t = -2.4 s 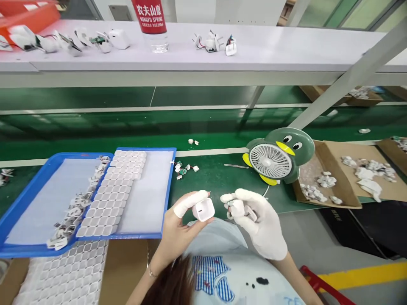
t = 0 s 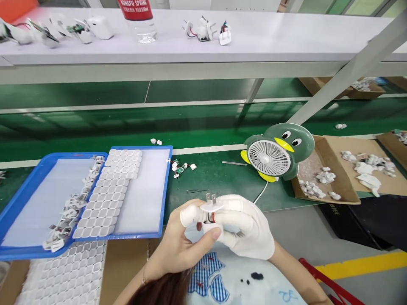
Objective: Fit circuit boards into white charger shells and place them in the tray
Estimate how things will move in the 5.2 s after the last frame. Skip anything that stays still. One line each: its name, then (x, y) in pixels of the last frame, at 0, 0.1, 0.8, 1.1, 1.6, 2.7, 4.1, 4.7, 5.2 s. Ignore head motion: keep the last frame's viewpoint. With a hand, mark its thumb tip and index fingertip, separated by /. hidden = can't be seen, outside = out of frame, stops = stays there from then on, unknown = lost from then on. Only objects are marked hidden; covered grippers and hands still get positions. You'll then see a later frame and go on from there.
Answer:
white charger shell: (212, 229) (211, 230) (177, 192) (173, 192) (205, 214) (208, 221) (208, 220) (205, 207) (178, 212)
circuit board with white plug cap: (212, 212) (211, 213) (166, 179) (162, 181) (220, 209) (232, 226) (225, 235) (192, 196) (164, 205)
left hand: (213, 230)/(213, 224) (213, 232)/(214, 225) (169, 185)/(179, 184) (163, 184)/(168, 180) (212, 218)/(202, 191) (214, 226)/(202, 191) (210, 228)/(215, 217) (204, 201)/(202, 206) (173, 204)/(178, 208)
right hand: (215, 234)/(211, 222) (213, 234)/(209, 224) (222, 217)/(228, 192) (228, 213)/(227, 197) (214, 214)/(199, 196) (223, 224)/(208, 212) (225, 226)/(228, 189) (208, 220)/(207, 196) (197, 223)/(192, 198)

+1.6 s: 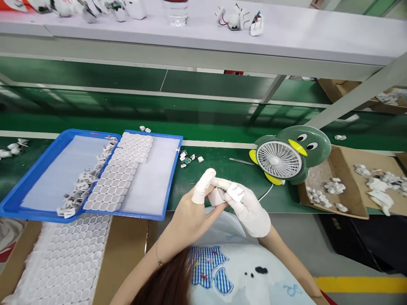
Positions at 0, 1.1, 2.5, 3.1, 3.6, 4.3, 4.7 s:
white charger shell: (216, 197) (219, 204) (219, 202) (216, 192) (187, 194) (65, 168) (87, 171)
circuit board with white plug cap: (232, 194) (243, 211) (237, 216) (205, 179) (176, 186) (74, 166) (96, 170)
left hand: (221, 203)/(216, 176) (223, 211)/(216, 175) (220, 211)/(228, 199) (216, 185)/(212, 190) (183, 186)/(187, 191) (81, 168)/(75, 164) (92, 167)/(92, 168)
right hand: (226, 198)/(212, 179) (234, 207)/(220, 194) (236, 210)/(247, 172) (217, 205)/(219, 181) (204, 207)/(202, 183) (173, 206)/(178, 198) (164, 205)/(168, 201)

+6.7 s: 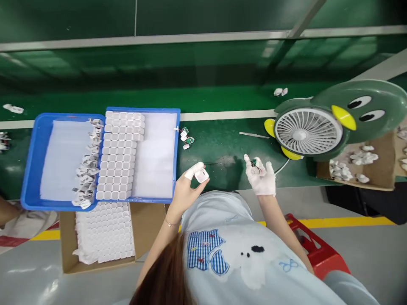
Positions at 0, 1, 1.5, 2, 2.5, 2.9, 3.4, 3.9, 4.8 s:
white charger shell: (201, 175) (220, 200) (216, 203) (218, 202) (226, 207) (227, 206) (241, 225) (229, 202) (158, 208)
circuit board with white plug cap: hidden (253, 197) (240, 206) (238, 206) (242, 205) (230, 187) (241, 201) (227, 193) (163, 189)
left hand: (206, 179)/(200, 163) (226, 212)/(221, 186) (224, 209)/(223, 190) (225, 207)/(224, 190) (229, 211)/(230, 194) (230, 207)/(221, 192) (251, 227)/(243, 218) (234, 206)/(230, 190) (169, 207)/(149, 205)

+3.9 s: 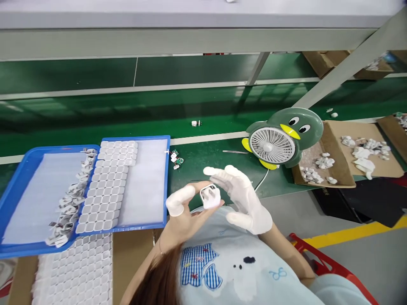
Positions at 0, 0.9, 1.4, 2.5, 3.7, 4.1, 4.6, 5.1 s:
white charger shell: (211, 198) (151, 211) (101, 224) (60, 224) hidden hidden hidden hidden
circuit board with white plug cap: (210, 193) (152, 198) (111, 213) (68, 217) hidden hidden hidden hidden
white charger shell: hidden hidden hidden hidden hidden (127, 165) (170, 194) (163, 203)
circuit board with white plug cap: (174, 155) (174, 155) (174, 155) hidden (173, 149) (192, 177) (210, 180) (213, 187)
left hand: (216, 203)/(210, 187) (161, 211)/(144, 207) (111, 224)/(89, 219) (67, 219)/(65, 215) (110, 172)/(115, 171) (135, 167)/(135, 165) (178, 199)/(170, 180) (170, 203)/(160, 191)
right hand: (222, 220)/(226, 170) (175, 210)/(163, 197) (133, 225)/(97, 228) unknown

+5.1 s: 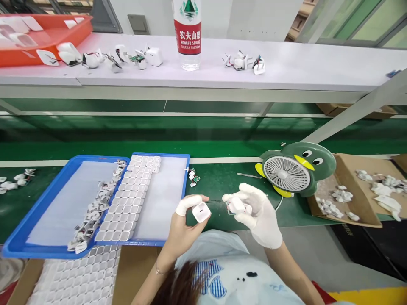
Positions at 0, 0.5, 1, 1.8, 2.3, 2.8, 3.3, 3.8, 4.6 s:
white charger shell: (202, 212) (204, 204) (208, 213) (210, 214) (204, 213) (207, 216) (210, 218) (206, 215) (216, 218)
circuit board with white plug cap: (236, 206) (222, 210) (224, 213) (221, 214) (227, 213) (225, 216) (219, 216) stops
left hand: (205, 214)/(201, 201) (208, 213)/(206, 192) (207, 218)/(210, 199) (208, 220)/(210, 201) (205, 219)/(201, 202) (210, 223)/(205, 204) (210, 224)/(207, 206) (209, 222)/(206, 209) (222, 223)/(217, 219)
right hand: (235, 216)/(240, 190) (221, 215)/(219, 204) (225, 218)/(231, 196) (222, 217)/(216, 199) (225, 214)/(219, 205) (225, 218)/(229, 189) (223, 220)/(215, 195) (225, 229)/(225, 189) (219, 222)/(217, 215)

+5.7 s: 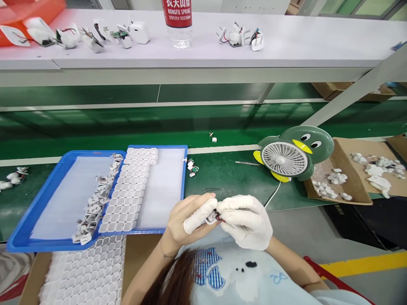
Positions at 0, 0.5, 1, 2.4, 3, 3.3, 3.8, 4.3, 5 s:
white charger shell: (211, 214) (210, 211) (215, 210) (218, 218) (217, 211) (212, 208) (211, 212) (198, 190) (186, 191)
circuit board with white plug cap: (218, 216) (217, 213) (223, 214) (233, 230) (229, 210) (224, 209) (220, 213) (192, 175) (180, 181)
left hand: (218, 216)/(219, 203) (220, 217)/(217, 202) (222, 223)/(221, 203) (226, 230)/(222, 213) (217, 216)/(222, 203) (214, 216)/(216, 199) (212, 217)/(216, 198) (193, 184)/(194, 183) (179, 187)/(185, 186)
right hand: (227, 222)/(222, 220) (227, 220)/(222, 219) (240, 201)/(223, 199) (218, 213)/(219, 202) (233, 215)/(228, 212) (227, 216)/(224, 210) (229, 222)/(221, 226) (235, 204)/(232, 180) (221, 206)/(213, 191)

